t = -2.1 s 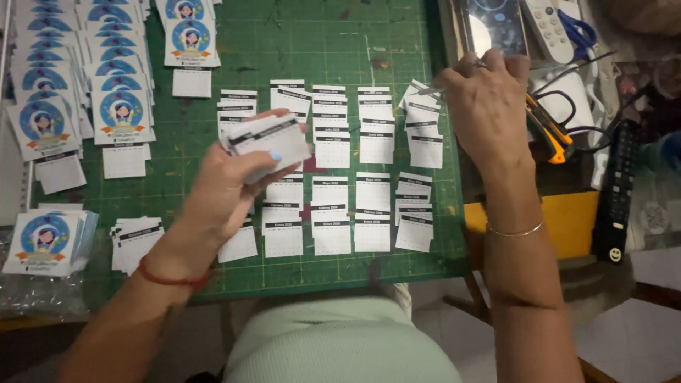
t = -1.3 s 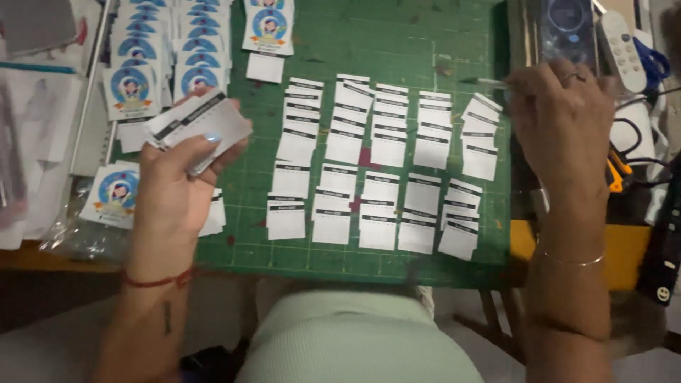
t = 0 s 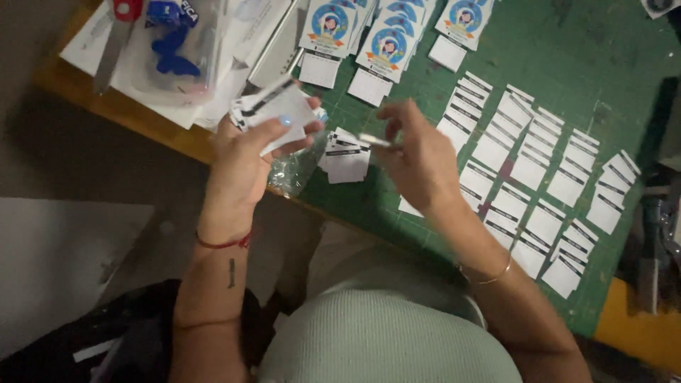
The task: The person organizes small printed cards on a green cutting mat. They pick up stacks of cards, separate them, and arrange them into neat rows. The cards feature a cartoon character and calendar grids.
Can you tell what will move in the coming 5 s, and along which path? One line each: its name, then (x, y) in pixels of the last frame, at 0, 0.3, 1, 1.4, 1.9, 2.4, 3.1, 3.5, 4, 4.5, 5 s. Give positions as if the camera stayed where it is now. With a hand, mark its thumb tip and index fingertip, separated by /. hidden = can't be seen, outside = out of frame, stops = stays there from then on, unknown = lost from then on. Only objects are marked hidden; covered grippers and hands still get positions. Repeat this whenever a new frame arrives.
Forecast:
stack of small calendar cards: (277, 114) (321, 141) (352, 170) (399, 234) (401, 241) (401, 241) (395, 244) (395, 244) (418, 188) (460, 189) (455, 185)
silver craft knife: (378, 141) (370, 136) (499, 154) (489, 166) (474, 168) (473, 165) (451, 179) (441, 178) (506, 198) (513, 190) (514, 194)
small calendar card: hidden hidden (462, 163) (459, 163) (449, 162) (447, 165) (435, 182) stops
left hand: (287, 119)/(293, 87) (339, 152)/(339, 121) (379, 177)/(386, 161) (379, 224)/(409, 226) (386, 219)/(384, 239) (395, 232)/(399, 239) (390, 239)/(398, 239) (388, 238)/(400, 239) (442, 206)/(450, 182) (470, 199)/(488, 176) (471, 198)/(474, 173)
right hand: (378, 149)/(385, 116) (360, 142)/(361, 115) (489, 155)/(485, 158) (483, 170)/(484, 166) (475, 174)/(472, 154) (474, 178)/(463, 157) (460, 189)/(451, 167) (450, 187)/(448, 167) (484, 196)/(479, 182) (499, 191)/(510, 178) (512, 192)/(515, 185)

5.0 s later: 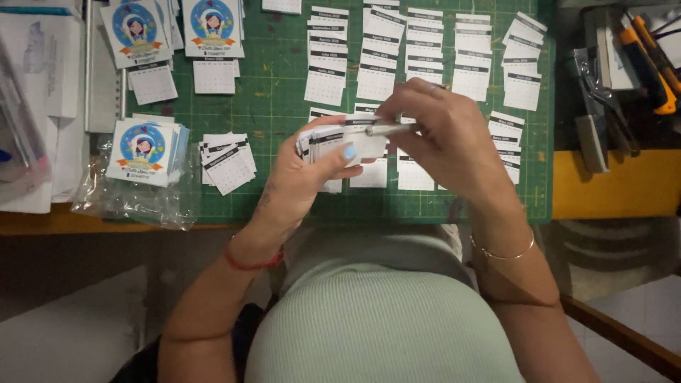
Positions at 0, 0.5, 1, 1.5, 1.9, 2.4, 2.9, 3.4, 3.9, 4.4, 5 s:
stack of small calendar cards: (332, 145) (340, 205) (315, 190) (302, 98) (313, 77) (314, 72) (305, 26) (334, 17) outside (374, 39) (373, 43)
silver craft knife: (388, 129) (442, 90) (474, 72) outside outside outside outside outside outside outside outside
small calendar card: (364, 140) (406, 105) (436, 96) (398, 23) outside (331, 3) outside stops
left hand: (350, 152)/(349, 122) (352, 215)/(370, 199) (332, 198)/(348, 179) (294, 107)/(315, 92) (301, 84)/(309, 93) (302, 80)/(307, 88) (314, 43)/(333, 28) (371, 20)/(362, 10) outside (369, 46)/(366, 56) (369, 48)/(363, 61)
right hand: (387, 127)/(384, 120) (433, 97)/(418, 84) (461, 87)/(457, 85) (431, 1)/outside outside outside outside (363, 10)/outside outside outside outside

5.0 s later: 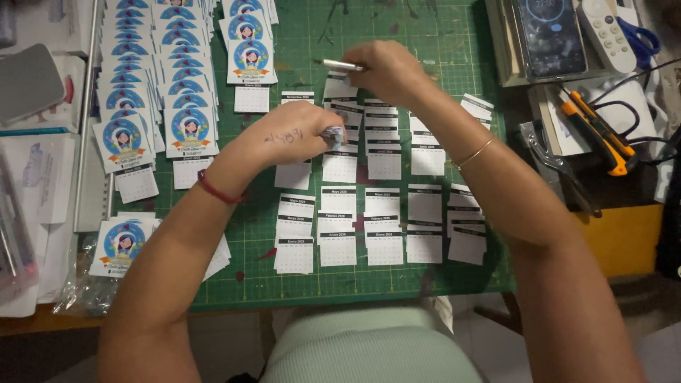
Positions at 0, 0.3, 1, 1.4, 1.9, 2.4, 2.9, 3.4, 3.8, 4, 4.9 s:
stack of small calendar cards: (333, 135) (331, 130) (349, 87) (354, 87) (364, 116) (375, 154) (378, 141) (394, 103) (404, 125) (421, 144) (425, 103)
silver craft knife: (342, 65) (339, 70) (385, 69) (392, 59) (423, 36) (385, 63) (396, 62) (437, 74) (458, 37) (438, 50) (488, 43)
small calendar card: hidden hidden hidden (374, 65) (403, 55) (381, 85) (378, 92) stops
small calendar card: hidden hidden hidden hidden hidden hidden hidden (416, 99) (440, 63) (431, 71) hidden
left hand: (329, 140)/(326, 150) (343, 129)/(323, 144) (377, 74)/(363, 76) (376, 74)/(372, 70) (372, 124)/(384, 125) (370, 158)/(370, 167) (389, 149)/(381, 156) (420, 100)/(411, 81) (407, 138)/(425, 133) (404, 155)/(414, 161) (436, 112)/(453, 96)
right hand: (351, 77)/(343, 71) (349, 83)/(340, 63) (382, 92)/(386, 71) (387, 65)/(409, 78) (425, 49)/(415, 44) (394, 73)/(392, 76) (402, 67)/(387, 52) (425, 90)/(429, 83) (459, 50)/(453, 50) (447, 56)/(435, 53) (467, 56)/(460, 60)

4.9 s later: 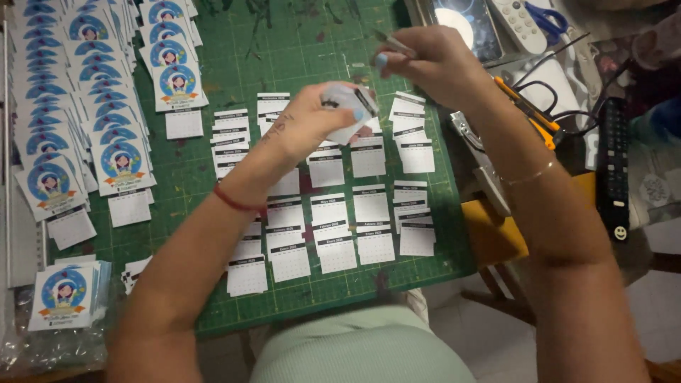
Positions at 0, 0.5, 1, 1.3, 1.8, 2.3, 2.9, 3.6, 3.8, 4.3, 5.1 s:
stack of small calendar cards: (347, 110) (354, 108) (371, 134) (401, 154) (403, 154) (402, 154) (266, 200) (220, 277) (175, 302) (77, 322) (49, 335)
silver craft knife: (398, 45) (385, 77) (413, 42) (397, 58) (395, 70) (386, 81) (336, 148) (232, 315) (198, 342) (109, 296) (166, 278)
small calendar card: hidden (370, 102) (408, 65) (409, 73) (405, 87) (402, 94) stops
small calendar card: hidden hidden hidden hidden hidden hidden hidden hidden hidden (84, 321) (153, 298)
left hand: (358, 117)/(373, 100) (374, 105)/(371, 87) (373, 148)/(395, 139) (371, 155)/(376, 163) (369, 154)/(379, 157) (371, 154)/(378, 159) (289, 189)/(297, 167) (235, 278)/(236, 251) (202, 297)/(209, 271) (123, 311)/(95, 286) (64, 335)/(46, 306)
right hand: (381, 60)/(377, 63) (382, 93)/(378, 75) (431, 47)/(424, 44) (424, 48)/(415, 49) (425, 64)/(412, 57) (404, 71)/(398, 71) (331, 152)/(317, 132) (239, 293)/(190, 260) (209, 321)/(141, 294) (112, 305)/(88, 292) (180, 284)/(184, 270)

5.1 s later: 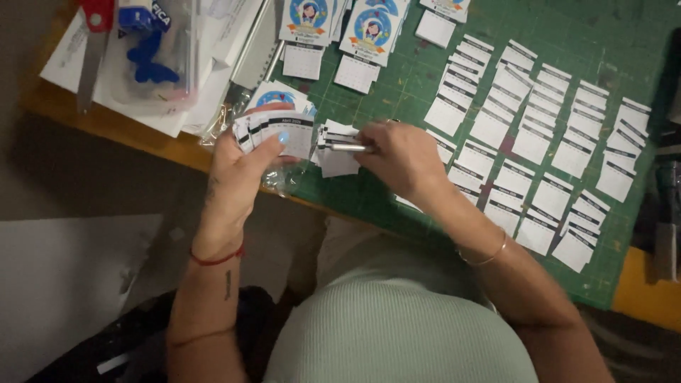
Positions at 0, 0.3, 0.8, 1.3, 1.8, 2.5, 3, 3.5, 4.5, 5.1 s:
stack of small calendar cards: (272, 133) (288, 138) (341, 148) (392, 217) (405, 213) (389, 222) (392, 220) (396, 217) (397, 220) (391, 177)
silver craft knife: (350, 147) (364, 128) (442, 120) (522, 110) (496, 107) (481, 116) (477, 120) (472, 123) (442, 142) (477, 148)
small January calendar card: (414, 193) (414, 193) (414, 193) (414, 193) (421, 191) (413, 192) (411, 192) (411, 197) (411, 201) (404, 205)
small calendar card: hidden hidden (414, 127) (487, 117) (474, 115) (460, 125) (455, 130) (451, 133) (432, 161) (431, 163)
left hand: (281, 141)/(283, 107) (303, 144)/(301, 108) (361, 151)/(366, 131) (398, 228)/(422, 215) (415, 216)/(416, 221) (365, 220)/(401, 226) (372, 212)/(402, 224) (390, 212)/(408, 222) (382, 213)/(411, 222) (389, 190)/(406, 193)
right hand: (359, 159)/(366, 149) (351, 138)/(352, 113) (435, 118)/(429, 113) (513, 116)/(509, 109) (499, 114)/(490, 98) (490, 124)/(478, 104) (481, 127)/(472, 107) (475, 130)/(465, 112) (448, 147)/(439, 135) (498, 164)/(491, 149)

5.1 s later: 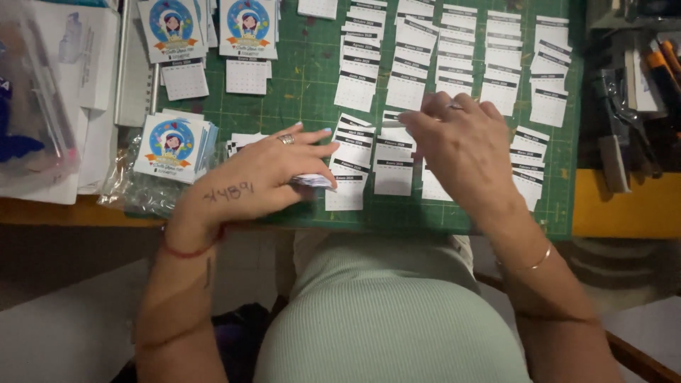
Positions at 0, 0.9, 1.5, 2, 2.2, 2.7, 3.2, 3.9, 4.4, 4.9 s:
stack of small calendar cards: (311, 181) (339, 165) (367, 167) (361, 165) (361, 166) (354, 160) (341, 86) (354, 70) stops
silver craft knife: (394, 123) (446, 136) (426, 153) (431, 158) (430, 160) (426, 152) outside outside outside outside
small calendar card: hidden hidden (393, 170) (405, 171) (406, 174) (400, 168) outside outside outside outside
left hand: (312, 195)/(331, 192) (361, 169)/(368, 148) (388, 177)/(385, 147) (383, 175)/(377, 144) (382, 177)/(378, 145) (373, 167)/(367, 137) (335, 96)/(356, 72) (351, 79)/(352, 77) (354, 75)/(365, 66) (354, 75)/(348, 74)
right hand: (419, 134)/(407, 121) (432, 134)/(428, 124) (415, 161)/(415, 154) (432, 160)/(412, 145) (429, 163)/(411, 143) (435, 154)/(420, 137) outside outside outside outside

